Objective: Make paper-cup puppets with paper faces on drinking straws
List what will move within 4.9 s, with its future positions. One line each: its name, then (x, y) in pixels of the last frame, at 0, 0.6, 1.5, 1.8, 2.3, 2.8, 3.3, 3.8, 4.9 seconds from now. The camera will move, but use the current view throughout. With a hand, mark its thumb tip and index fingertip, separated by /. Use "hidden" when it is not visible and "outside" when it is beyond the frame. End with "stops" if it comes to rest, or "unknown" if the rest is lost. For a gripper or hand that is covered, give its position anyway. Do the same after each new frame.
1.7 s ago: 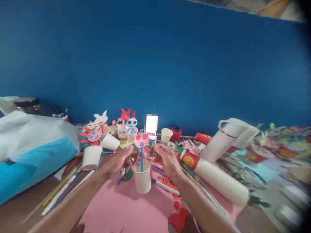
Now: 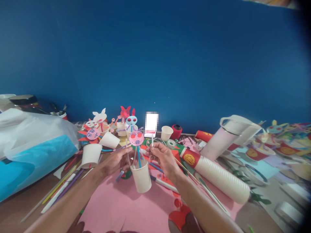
paper-cup puppet with pink face and straws: (140, 168) (141, 169) (138, 160) (140, 154) (140, 148) (137, 145) (137, 147) (137, 147) (151, 136)
left hand: (133, 149)/(140, 156) (134, 153)/(138, 160) (131, 148)/(135, 150) (130, 147)/(133, 144) (137, 156)/(140, 147) (134, 153)/(139, 146) (135, 154)/(139, 146) (135, 154)/(139, 146) (124, 148)/(128, 148)
right hand: (152, 148)/(152, 149) (151, 147)/(151, 148) (152, 147)/(153, 153) (155, 145)/(155, 149) (158, 142)/(157, 146) (147, 152)/(147, 149) (153, 146)/(151, 148) (152, 147)/(150, 146) (151, 148)/(151, 141)

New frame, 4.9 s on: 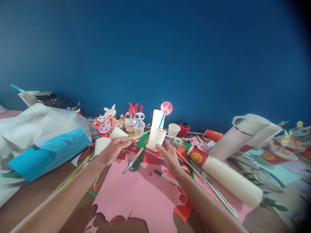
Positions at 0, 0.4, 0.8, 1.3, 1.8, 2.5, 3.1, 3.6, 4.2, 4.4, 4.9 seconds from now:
paper-cup puppet with pink face and straws: (158, 133) (150, 139) (143, 144) (129, 161) (119, 155) (110, 147) (115, 151) (121, 158) (123, 159) stops
left hand: (132, 143)/(136, 143) (121, 151)/(122, 154) (111, 146)/(107, 155) (125, 163)/(127, 147) (116, 149)/(118, 138) (105, 143)/(109, 133) (113, 148)/(116, 138) (119, 156)/(122, 140) (122, 158)/(122, 142) stops
right hand: (158, 144)/(158, 137) (150, 152)/(150, 143) (144, 158)/(145, 148) (130, 183)/(134, 168) (133, 182)/(133, 173) (142, 166)/(140, 166) (141, 170)/(142, 169) (140, 173)/(141, 168) (141, 173)/(141, 169) (141, 173)/(141, 169) (138, 176)/(140, 168)

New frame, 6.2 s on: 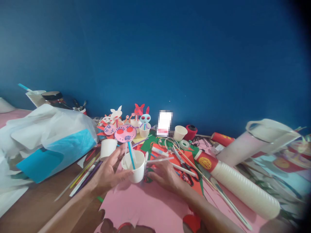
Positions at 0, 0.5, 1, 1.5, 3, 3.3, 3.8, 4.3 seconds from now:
paper-cup puppet with pink face and straws: (133, 162) (137, 166) stops
left hand: (131, 169)/(124, 144) (135, 179)/(133, 154) (133, 176)/(133, 151) (134, 176)/(133, 149) (133, 167)/(130, 145) (133, 166)/(132, 145) (135, 173)/(134, 147) (134, 170)/(132, 145)
right hand: (149, 173)/(147, 169) (150, 171)/(149, 169) (157, 165)/(157, 169) (158, 164)/(157, 168) (157, 165)/(154, 168) (156, 165)/(155, 168) (156, 166)/(155, 166) (148, 180)/(147, 161)

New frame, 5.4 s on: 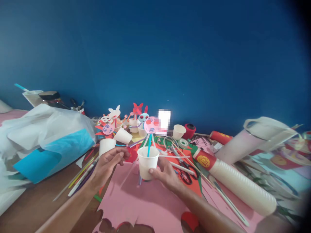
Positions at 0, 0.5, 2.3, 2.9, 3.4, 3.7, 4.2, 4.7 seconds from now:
paper-cup puppet with pink face and straws: (148, 157) (143, 163) (138, 161) (128, 155) (130, 156) (130, 154) (128, 151) (124, 150)
left hand: (123, 153)/(128, 149) (126, 155)/(129, 153) (128, 161)/(131, 161) (118, 154)/(120, 152) (121, 155)/(124, 154) (120, 154)/(121, 152) (118, 152)/(119, 150) (113, 150)/(114, 147)
right hand: (149, 171)/(147, 158) (147, 177)/(143, 169) (142, 177)/(141, 162) (154, 162)/(152, 167) (147, 176)/(150, 170) (148, 176)/(148, 168) (160, 161)/(160, 162) (175, 150)/(173, 151)

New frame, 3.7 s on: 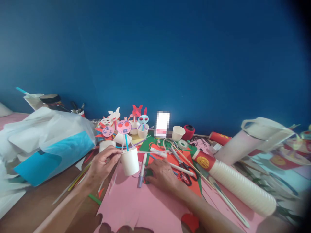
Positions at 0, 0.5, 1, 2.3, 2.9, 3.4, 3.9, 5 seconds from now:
paper-cup puppet with pink face and straws: (129, 155) (128, 153) (124, 152) (128, 155) (128, 155) (117, 153) (117, 154) (117, 156)
left hand: (119, 155)/(121, 154) (117, 154)/(119, 152) (112, 152)/(113, 149) (117, 155)/(118, 151) (117, 155)/(118, 151) (104, 154)/(106, 151) (104, 156)/(105, 153) (104, 157)/(105, 154)
right hand: (148, 178)/(148, 170) (160, 163)/(159, 164) (174, 151)/(172, 153) (192, 169)/(189, 171) (198, 192)/(194, 193) (162, 178)/(160, 181) (136, 166)/(136, 168) (182, 174)/(179, 175)

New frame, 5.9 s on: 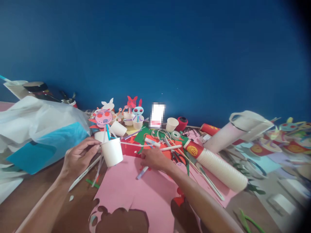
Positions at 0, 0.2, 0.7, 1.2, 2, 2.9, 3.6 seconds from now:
large pink paper sheet with cut-outs: (136, 189) (135, 193) (137, 182) (140, 148) (147, 145) (157, 139) (156, 146)
white marker with lavender cap: (143, 172) (143, 172) (143, 172) (156, 155) (168, 167) (173, 176) (173, 176)
left hand: (98, 148)/(99, 145) (98, 147)/(99, 145) (98, 148)/(99, 145) (98, 147)/(98, 145) (96, 147)/(96, 144) (106, 146)/(108, 142) (107, 145)/(107, 143)
right hand: (144, 162)/(144, 160) (148, 155)/(147, 156) (148, 152)/(147, 154) (154, 134)/(153, 134) (160, 129)/(158, 130) (171, 131)/(169, 131) (170, 137)/(168, 138)

